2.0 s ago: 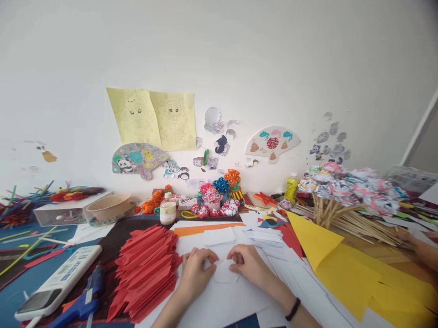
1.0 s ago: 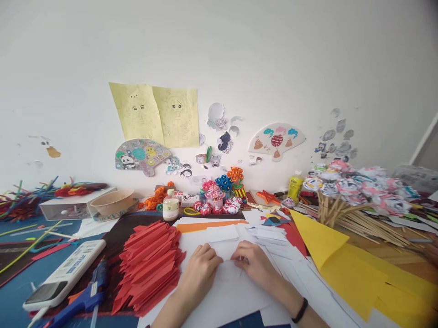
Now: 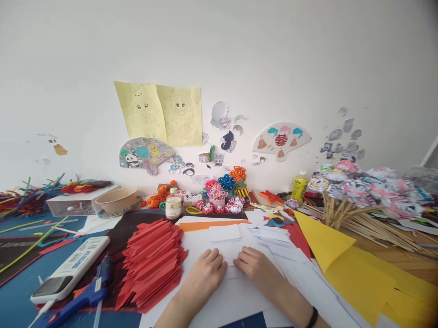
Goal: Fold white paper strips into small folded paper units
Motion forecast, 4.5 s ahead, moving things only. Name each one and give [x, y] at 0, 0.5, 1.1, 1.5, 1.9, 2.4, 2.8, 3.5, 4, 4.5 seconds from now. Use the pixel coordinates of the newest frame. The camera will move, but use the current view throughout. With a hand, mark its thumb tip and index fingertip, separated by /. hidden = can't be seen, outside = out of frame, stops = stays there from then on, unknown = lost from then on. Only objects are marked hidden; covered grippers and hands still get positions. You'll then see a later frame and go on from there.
white paper strip: [231, 272] [231, 271] [231, 271] [230, 271] [232, 260] [232, 255] [233, 269] [233, 272] stops
left hand: [223, 268]/[222, 271] [225, 266]/[222, 272] [217, 271]/[223, 272] [219, 262]/[223, 263] [222, 253]/[221, 246] [226, 262]/[223, 266] [223, 272]/[226, 264] [226, 265]/[228, 268] [230, 267]/[230, 271] [230, 272]/[225, 276]
right hand: [237, 261]/[239, 270] [237, 263]/[238, 271] [249, 263]/[236, 266] [239, 262]/[234, 263] [237, 257]/[238, 258] [238, 252]/[236, 248] [240, 267]/[240, 264] [242, 267]/[243, 271] [238, 271]/[238, 274] [237, 276]/[236, 273]

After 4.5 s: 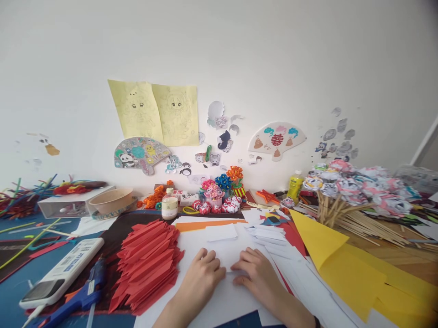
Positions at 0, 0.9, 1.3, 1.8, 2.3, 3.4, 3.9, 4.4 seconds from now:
white paper strip: [229, 272] [230, 274] [229, 273] [231, 272] [231, 273] [232, 268] [234, 268] [236, 267]
left hand: [226, 272]/[222, 276] [225, 274]/[223, 279] [222, 274]/[228, 275] [223, 273]/[225, 270] [222, 271]/[224, 272] [222, 266]/[221, 271] [222, 262]/[221, 269] [225, 264]/[224, 271]
right hand: [233, 276]/[232, 272] [236, 275]/[236, 282] [238, 275]/[231, 277] [239, 275]/[235, 273] [244, 274]/[240, 275] [243, 265]/[241, 273] [245, 266]/[246, 272] [250, 267]/[250, 274]

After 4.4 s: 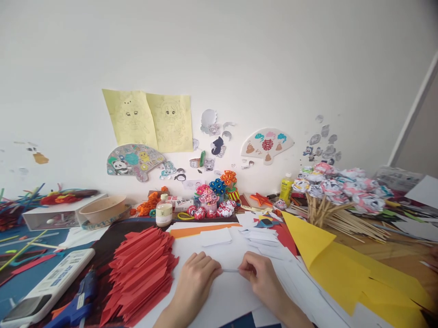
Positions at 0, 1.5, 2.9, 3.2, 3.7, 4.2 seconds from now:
white paper strip: [230, 270] [267, 225] [268, 219] hidden hidden hidden
left hand: [219, 267]/[218, 274] [203, 245]/[209, 237] [202, 244]/[204, 246] [205, 245]/[204, 248] [209, 236]/[208, 241] [210, 242]/[211, 239]
right hand: [243, 269]/[243, 276] [271, 222]/[268, 219] [271, 225]/[269, 222] [230, 228]/[226, 226] [227, 230]/[224, 228] [219, 244]/[218, 253]

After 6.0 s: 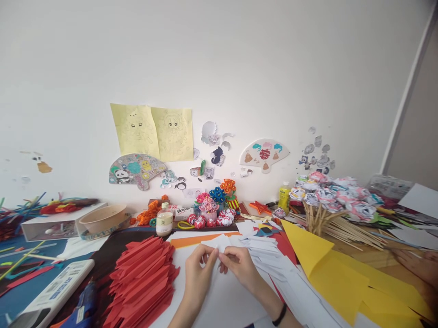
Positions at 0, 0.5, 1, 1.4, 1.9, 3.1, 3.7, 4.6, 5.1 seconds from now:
white paper strip: [219, 254] [219, 255] [220, 256] [220, 262] [219, 263] [219, 263] [220, 264] [225, 254] [221, 257]
left hand: [217, 250]/[218, 259] [217, 250]/[216, 260] [217, 249]/[216, 261] [222, 252]/[216, 264] [222, 251]/[215, 265] [225, 256]/[215, 266] [224, 257]/[215, 268] [224, 259]/[219, 271] [216, 253]/[217, 263]
right hand: [220, 253]/[221, 268] [220, 253]/[219, 262] [222, 250]/[223, 266] [225, 247]/[228, 261] [226, 246]/[228, 263] [226, 247]/[229, 264] [224, 248]/[227, 260] [233, 240]/[236, 253] [226, 246]/[229, 255]

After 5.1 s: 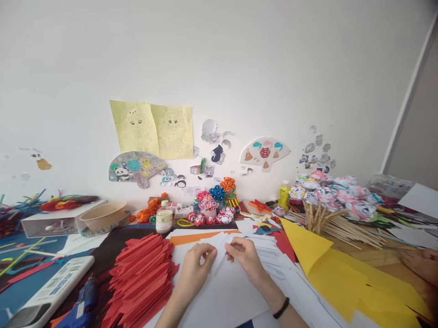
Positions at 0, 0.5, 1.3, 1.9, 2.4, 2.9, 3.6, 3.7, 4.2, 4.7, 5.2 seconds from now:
white paper strip: [220, 255] [222, 270] [230, 254] [222, 253] [216, 246] [220, 246] [217, 246] [216, 248] [213, 255] [215, 259] [218, 256]
left hand: [216, 251]/[216, 260] [223, 255]/[222, 269] [222, 260]/[220, 272] [219, 251]/[218, 261] [212, 250]/[214, 241] [218, 251]/[218, 244] [213, 244]/[211, 243] [213, 243]/[211, 242] [208, 242]/[208, 247] [206, 247]/[210, 241] [207, 240]/[207, 243]
right hand: [225, 244]/[229, 253] [224, 246]/[228, 255] [236, 233]/[235, 246] [242, 235]/[235, 226] unknown

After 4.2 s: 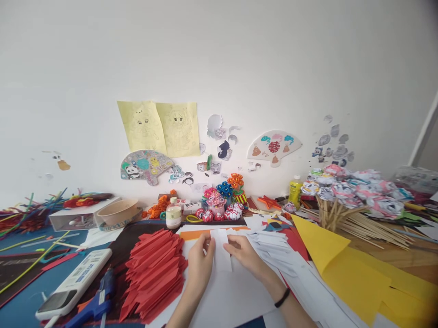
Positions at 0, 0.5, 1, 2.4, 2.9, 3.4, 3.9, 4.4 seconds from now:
white paper strip: [222, 251] [224, 255] [227, 252] [228, 257] [228, 257] [229, 259] [231, 256] [224, 233]
left hand: [216, 238]/[216, 243] [214, 243]/[219, 237] [215, 236]/[216, 239] [217, 240]/[217, 244] [215, 240]/[214, 249] [217, 241]/[214, 252] [220, 244]/[218, 252] [219, 239]/[216, 245]
right hand: [223, 244]/[221, 247] [220, 244]/[231, 252] [222, 244]/[233, 253] [222, 245]/[236, 253] [221, 247]/[235, 255] [221, 247]/[236, 256] [224, 245]/[238, 254] [229, 236]/[227, 236]

